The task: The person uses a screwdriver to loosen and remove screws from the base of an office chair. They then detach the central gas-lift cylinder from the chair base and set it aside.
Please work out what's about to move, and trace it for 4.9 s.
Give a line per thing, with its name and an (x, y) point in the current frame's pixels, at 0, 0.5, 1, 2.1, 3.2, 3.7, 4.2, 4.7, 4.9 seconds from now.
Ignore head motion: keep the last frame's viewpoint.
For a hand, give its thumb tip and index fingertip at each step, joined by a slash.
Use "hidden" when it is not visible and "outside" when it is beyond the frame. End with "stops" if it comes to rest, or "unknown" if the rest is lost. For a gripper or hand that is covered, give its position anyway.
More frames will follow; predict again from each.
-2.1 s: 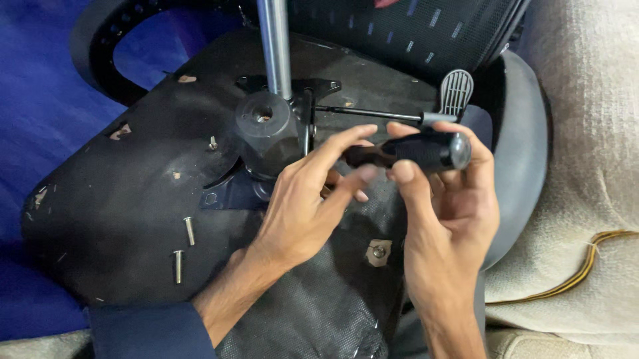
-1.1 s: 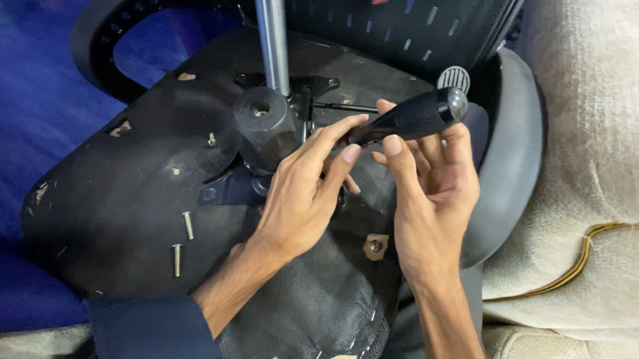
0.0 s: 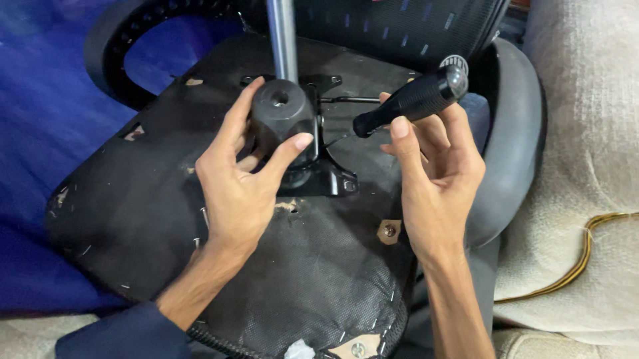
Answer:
black-handled screwdriver: (399, 108) (405, 110) (407, 101) (419, 81) (406, 46) (399, 46) (414, 80) (442, 111) (429, 121)
chair tilt mechanism with gas-lift cylinder: (285, 119) (312, 111) (303, 106) (303, 106) (314, 114) stops
left hand: (305, 141)/(261, 80) (340, 128)/(295, 74) (381, 168)/(377, 139) (316, 112)/(309, 114) (333, 54)/(362, 110) (342, 64)/(361, 105) (335, 47)/(363, 97) (314, 47)/(346, 94) (313, 48)/(350, 99)
right hand: (398, 123)/(409, 94) (388, 123)/(411, 111) (381, 116)/(414, 103) (402, 99)/(430, 70) (377, 82)/(408, 50) (378, 73)/(408, 42) (376, 83)/(416, 40) (397, 110)/(462, 81) (383, 122)/(446, 92)

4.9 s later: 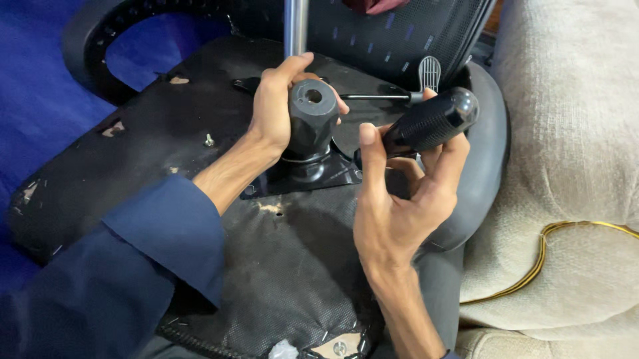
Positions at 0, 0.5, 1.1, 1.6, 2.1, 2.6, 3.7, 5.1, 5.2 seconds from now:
black-handled screwdriver: (411, 132) (388, 140) (339, 158) (312, 138) (312, 136) (301, 146) (294, 143) (297, 180) (305, 181)
left hand: (306, 55)/(338, 107) (306, 49)/(342, 94) (277, 66)/(284, 67) (278, 143)/(282, 126) (294, 156)/(277, 133) (292, 152)/(278, 129) (281, 159)/(278, 125) (290, 183)/(286, 144) (292, 174)/(291, 141)
right hand: (370, 130)/(428, 106) (336, 141)/(395, 116) (292, 160)/(344, 136) (285, 151)/(321, 117) (292, 158)/(327, 110) (275, 165)/(308, 115) (274, 163)/(298, 109) (281, 193)/(304, 152) (282, 192)/(315, 150)

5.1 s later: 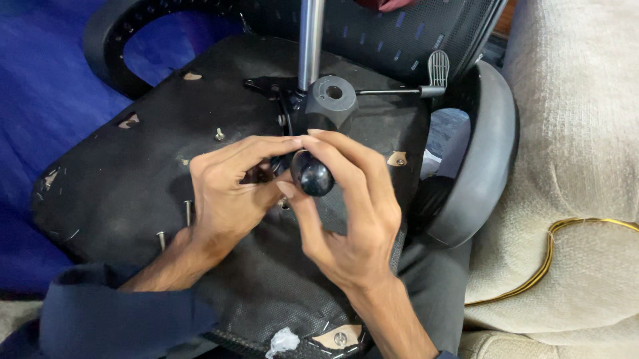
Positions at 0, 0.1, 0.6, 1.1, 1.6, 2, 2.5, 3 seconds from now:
black-handled screwdriver: (309, 173) (315, 174) (337, 168) (347, 152) (349, 160) (365, 148) (348, 143) (356, 145)
left hand: (300, 177)/(297, 138) (303, 167)/(302, 135) (320, 170)/(310, 139) (321, 162)/(323, 130) (324, 168)/(326, 135) (325, 163)/(334, 132) stops
right hand: (293, 184)/(316, 144) (293, 184)/(327, 143) (319, 171)/(357, 135) (333, 166)/(373, 115) (325, 171)/(365, 123) (351, 156)/(379, 122) (335, 163)/(363, 128) (338, 165)/(367, 134)

